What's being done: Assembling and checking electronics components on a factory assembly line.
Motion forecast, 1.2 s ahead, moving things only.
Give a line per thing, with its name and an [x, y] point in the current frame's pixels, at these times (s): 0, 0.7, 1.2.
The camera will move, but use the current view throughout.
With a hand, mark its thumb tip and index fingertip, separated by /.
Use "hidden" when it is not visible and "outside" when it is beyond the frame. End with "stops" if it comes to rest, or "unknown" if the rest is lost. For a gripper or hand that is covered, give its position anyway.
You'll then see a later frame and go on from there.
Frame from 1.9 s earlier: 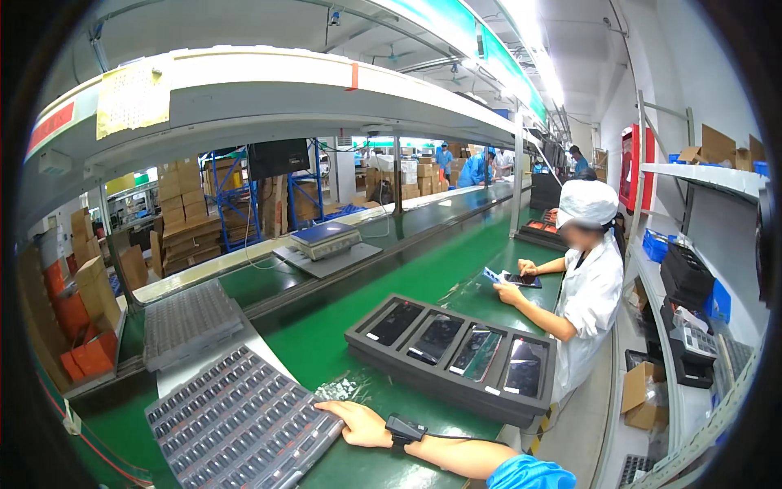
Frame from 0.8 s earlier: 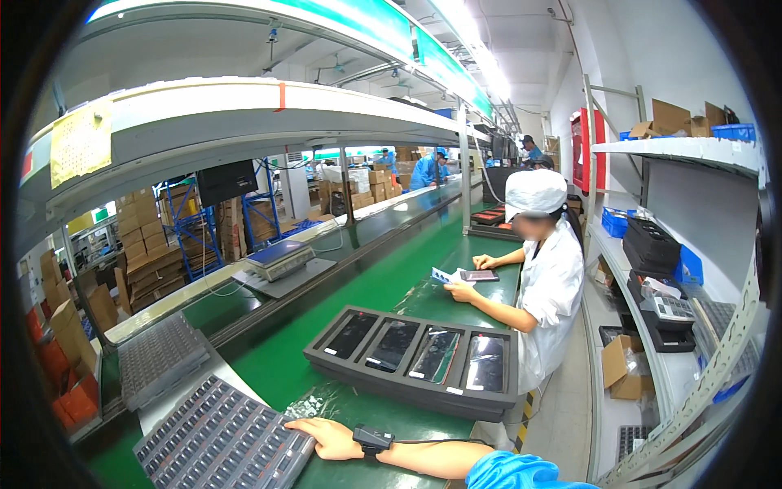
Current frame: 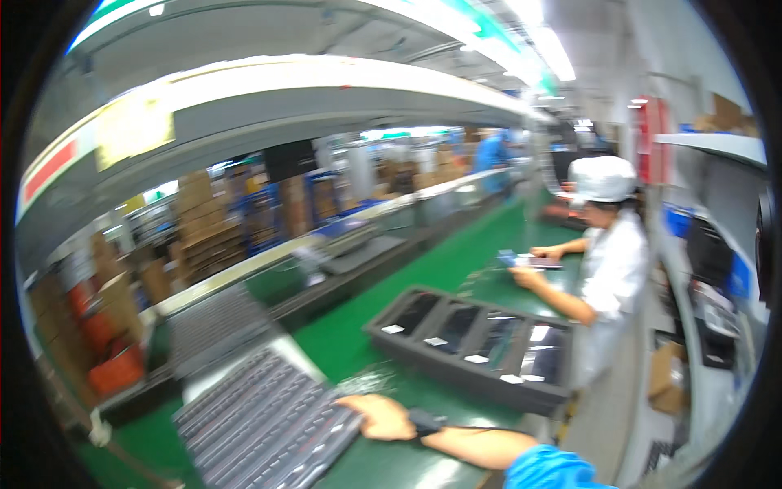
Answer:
clear plastic tray stack filled with small black components: [264, 419] [255, 433] [256, 433]
left hand: outside [239, 488]/[250, 488] outside/[253, 486]
right hand: [369, 422]/[340, 400] [381, 411]/[348, 391] [377, 408]/[345, 389]

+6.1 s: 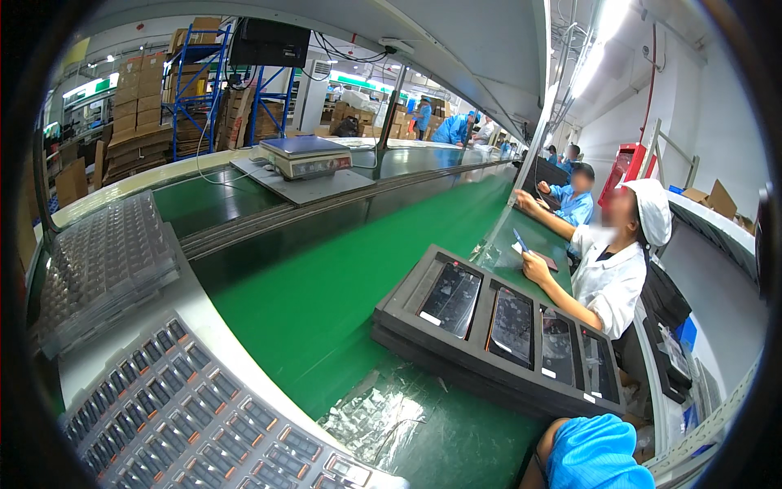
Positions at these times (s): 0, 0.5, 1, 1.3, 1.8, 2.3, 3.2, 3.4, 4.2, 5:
clear plastic tray stack filled with small black components: [189, 434] [189, 434] [189, 434] [189, 434] [189, 434] [189, 434] [189, 434] [189, 434] [168, 446] [174, 443]

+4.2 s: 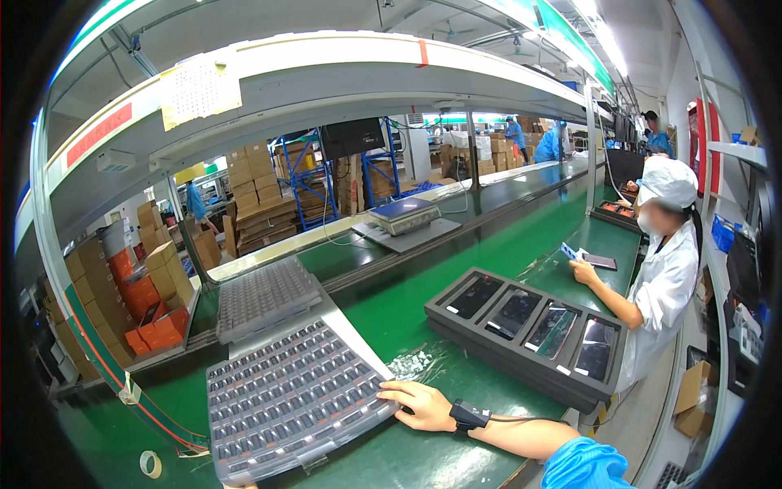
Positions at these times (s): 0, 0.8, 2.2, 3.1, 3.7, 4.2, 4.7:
left hand: [253, 474]/[248, 466] [254, 476]/[242, 466] [262, 483]/outside [268, 479]/[278, 482] [262, 474]/[271, 478] [260, 475]/[268, 481] [259, 474]/[254, 466]

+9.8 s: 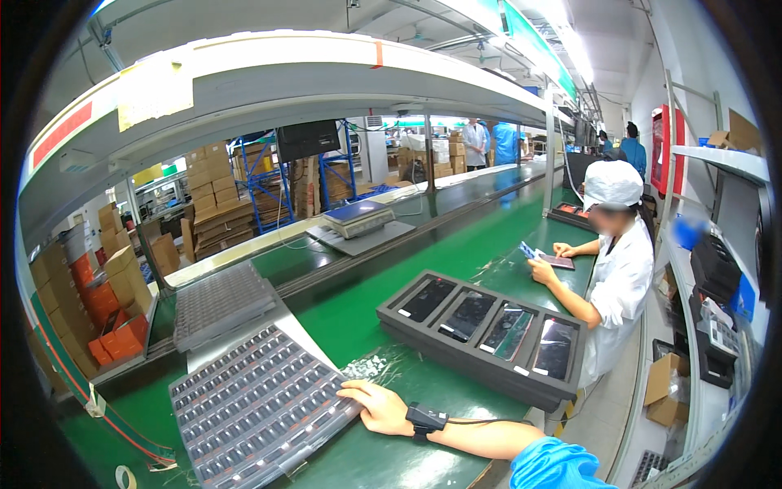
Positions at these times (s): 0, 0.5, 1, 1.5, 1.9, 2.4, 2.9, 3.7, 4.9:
left hand: [227, 475]/[232, 472] [230, 475]/[239, 474] [233, 488]/[244, 487] [259, 484]/[248, 469] [226, 476]/[240, 467] [208, 478]/[226, 464] [198, 478]/[219, 468] [207, 483]/[223, 475] [208, 484]/[224, 479]

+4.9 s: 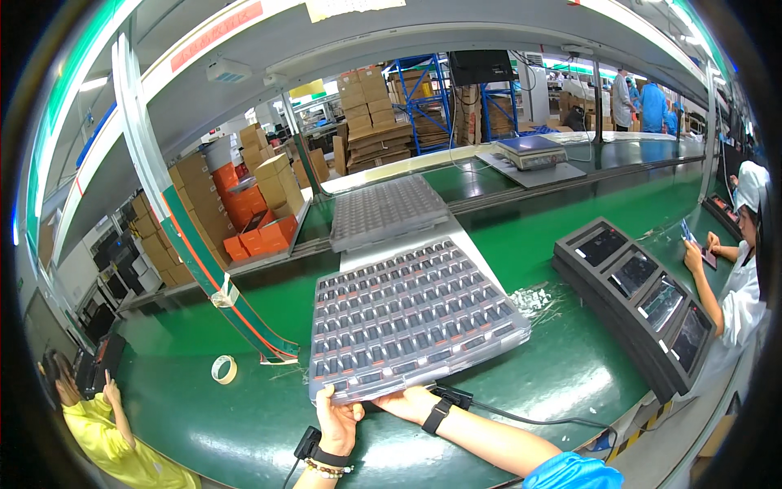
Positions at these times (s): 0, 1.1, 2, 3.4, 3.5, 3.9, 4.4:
strip of clear adhesive tape: hidden hidden hidden [450, 418] [451, 412] [442, 400] [440, 393]
left hand: [325, 383]/[345, 381] [326, 385]/[346, 380] [308, 381]/[325, 373] [429, 415]/[428, 388] [443, 408]/[446, 389] [415, 394]/[418, 396] [401, 389]/[403, 394]
right hand: [389, 366]/[376, 364] [422, 356]/[411, 354] [430, 345]/[421, 343] [463, 416]/[451, 421] [461, 415]/[450, 419] [462, 401]/[453, 390] [476, 379]/[478, 369]

